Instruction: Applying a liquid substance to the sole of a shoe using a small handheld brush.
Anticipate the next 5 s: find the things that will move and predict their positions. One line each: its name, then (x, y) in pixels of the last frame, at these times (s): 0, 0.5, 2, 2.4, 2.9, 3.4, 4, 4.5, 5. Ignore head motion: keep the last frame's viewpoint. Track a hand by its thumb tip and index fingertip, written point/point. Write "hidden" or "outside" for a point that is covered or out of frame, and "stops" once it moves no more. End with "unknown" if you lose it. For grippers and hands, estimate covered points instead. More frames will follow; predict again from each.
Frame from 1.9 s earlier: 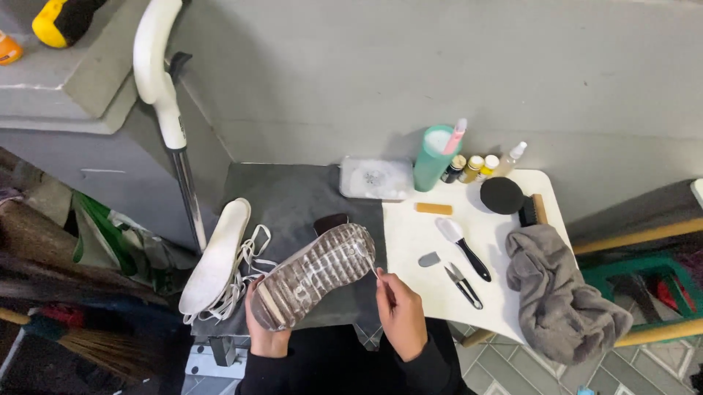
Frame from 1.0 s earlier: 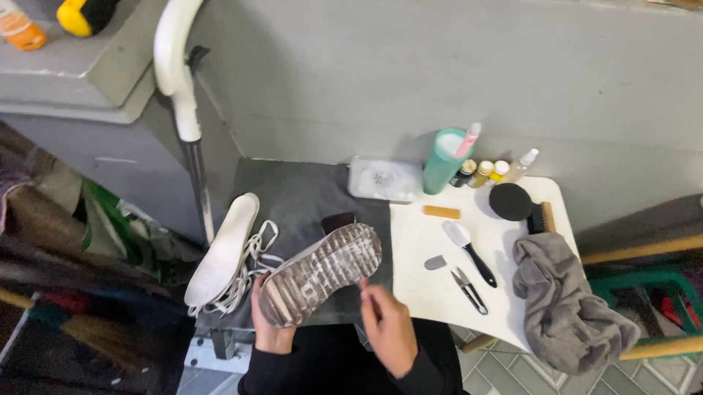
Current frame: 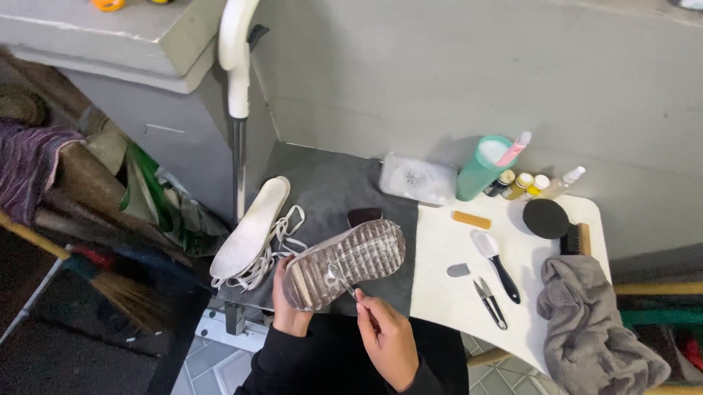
sneaker with brown sole: (344, 263) (341, 266) (338, 258) (345, 246) (354, 233) (353, 246) (344, 264) (344, 258) (355, 250)
small gray toothbrush: (350, 289) (391, 274) (403, 253) (409, 273) (412, 287) (401, 271) (367, 255) (349, 298) (366, 294)
left hand: (287, 259)/(296, 256) (285, 260)/(294, 256) (287, 253)/(295, 251) (290, 232)/(299, 233) (303, 210)/(306, 217) (302, 226)/(319, 223) (293, 257)/(307, 252) (292, 254)/(301, 245) (304, 229)/(317, 229)
right hand: (361, 308)/(357, 302) (388, 292)/(387, 291) (402, 269)/(401, 264) (411, 291)/(409, 290) (415, 306)/(414, 311) (404, 290)/(401, 290) (372, 277)/(370, 272) (365, 321)/(361, 315) (378, 318)/(376, 298)

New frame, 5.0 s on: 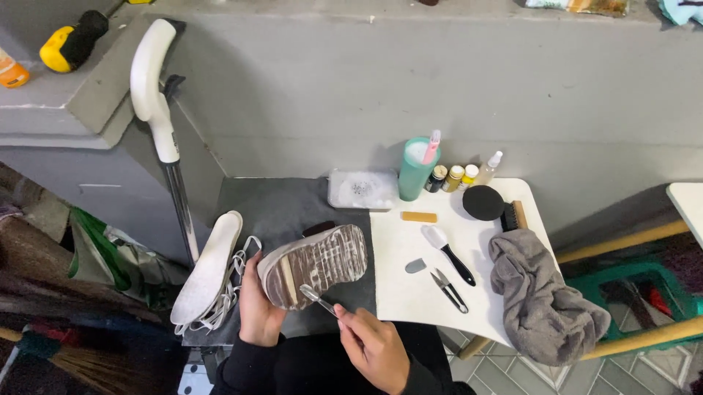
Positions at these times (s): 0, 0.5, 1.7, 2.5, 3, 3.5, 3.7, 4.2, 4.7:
sneaker with brown sole: (313, 264) (311, 266) (310, 289) (317, 260) (315, 276) (310, 278) (314, 277) (312, 283) (318, 279)
small gray toothbrush: (325, 304) (319, 302) (298, 297) (349, 309) (346, 297) (328, 325) (348, 301) (313, 339) (357, 313)
left hand: (259, 254)/(273, 251) (257, 253)/(269, 255) (259, 284)/(279, 276) (268, 238)/(288, 236) (264, 267)/(285, 259) (257, 277)/(266, 278) (260, 274)/(274, 269) (258, 289)/(269, 284) (266, 272)/(288, 263)
right hand: (341, 324)/(334, 305) (337, 318)/(330, 298) (317, 315)/(308, 298) (360, 330)/(355, 319) (356, 315)/(349, 315) (343, 342)/(341, 339) (356, 320)/(351, 319) (328, 350)/(330, 355) (367, 331)/(362, 321)

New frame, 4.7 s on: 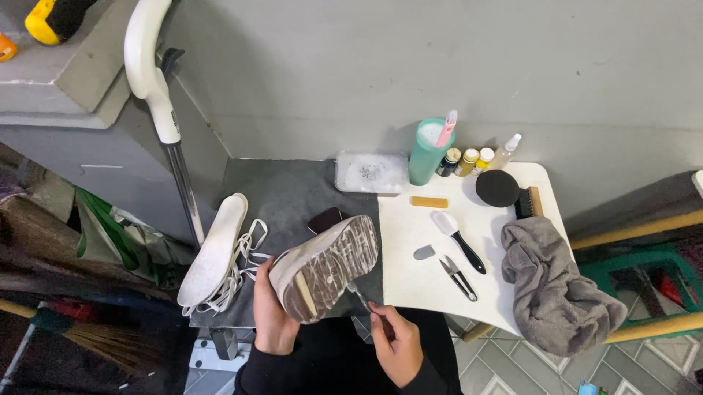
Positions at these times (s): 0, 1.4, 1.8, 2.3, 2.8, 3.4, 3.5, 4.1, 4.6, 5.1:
small gray toothbrush: (364, 300) (339, 263) (351, 280) (365, 290) (363, 274) (361, 247) (362, 249) (359, 292) (371, 276) (375, 263)
left hand: (272, 257)/(294, 248) (270, 291)/(282, 280) (267, 285)/(276, 277) (267, 268)/(279, 266) (268, 274)/(284, 265) (266, 278)/(279, 270) (265, 277)/(278, 271) (261, 274)/(271, 268) (268, 261)/(288, 255) (265, 272)/(278, 267)
right hand: (374, 319)/(369, 308) (345, 281)/(343, 277) (361, 301)/(355, 289) (377, 308)/(372, 303) (370, 291)/(366, 291) (366, 262)/(365, 257) (365, 265)/(363, 259) (370, 310)/(368, 311) (378, 291)/(373, 289) (382, 278)/(377, 277)

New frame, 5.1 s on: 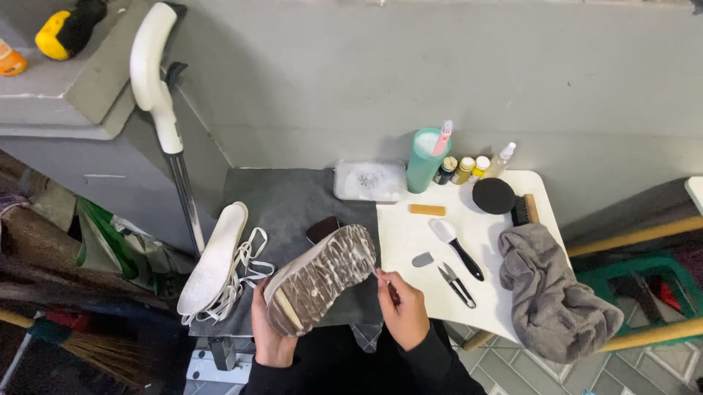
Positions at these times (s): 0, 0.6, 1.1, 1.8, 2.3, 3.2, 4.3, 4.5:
small gray toothbrush: (373, 270) (368, 283) (364, 279) (355, 288) (356, 287) (344, 289) (363, 275) (350, 289)
right hand: (380, 285)/(376, 284) (374, 299)/(370, 295) (366, 298)/(367, 304) (359, 307)/(357, 307) (363, 305)/(359, 304) (353, 309)/(346, 301) (367, 289)/(362, 280) (356, 307)/(354, 308)

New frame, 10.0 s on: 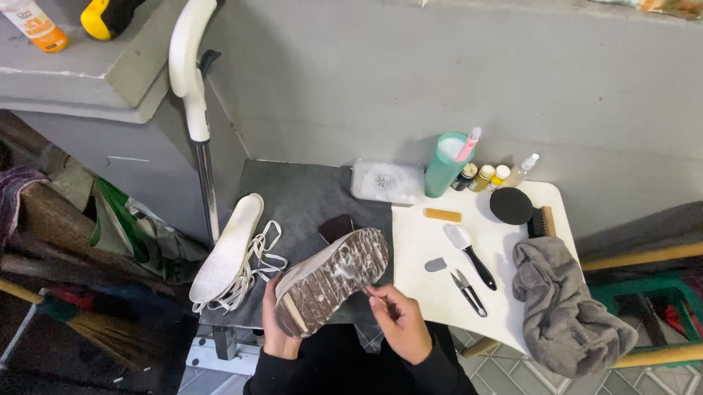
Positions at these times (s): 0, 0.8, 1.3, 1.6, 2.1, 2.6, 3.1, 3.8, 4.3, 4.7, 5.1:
small gray toothbrush: (362, 286) (359, 291) (366, 287) (361, 292) (371, 275) (362, 275) (359, 282) (356, 294) (332, 306) (365, 274) (331, 311)
right hand: (372, 300)/(367, 304) (370, 301)/(363, 299) (372, 300)/(365, 299) (371, 304)/(369, 311) (374, 289)/(370, 292) (366, 293)/(362, 292) (369, 296)/(362, 289) (363, 309)/(356, 303) (343, 321)/(342, 320) (370, 292)/(364, 287) (340, 325)/(337, 323)

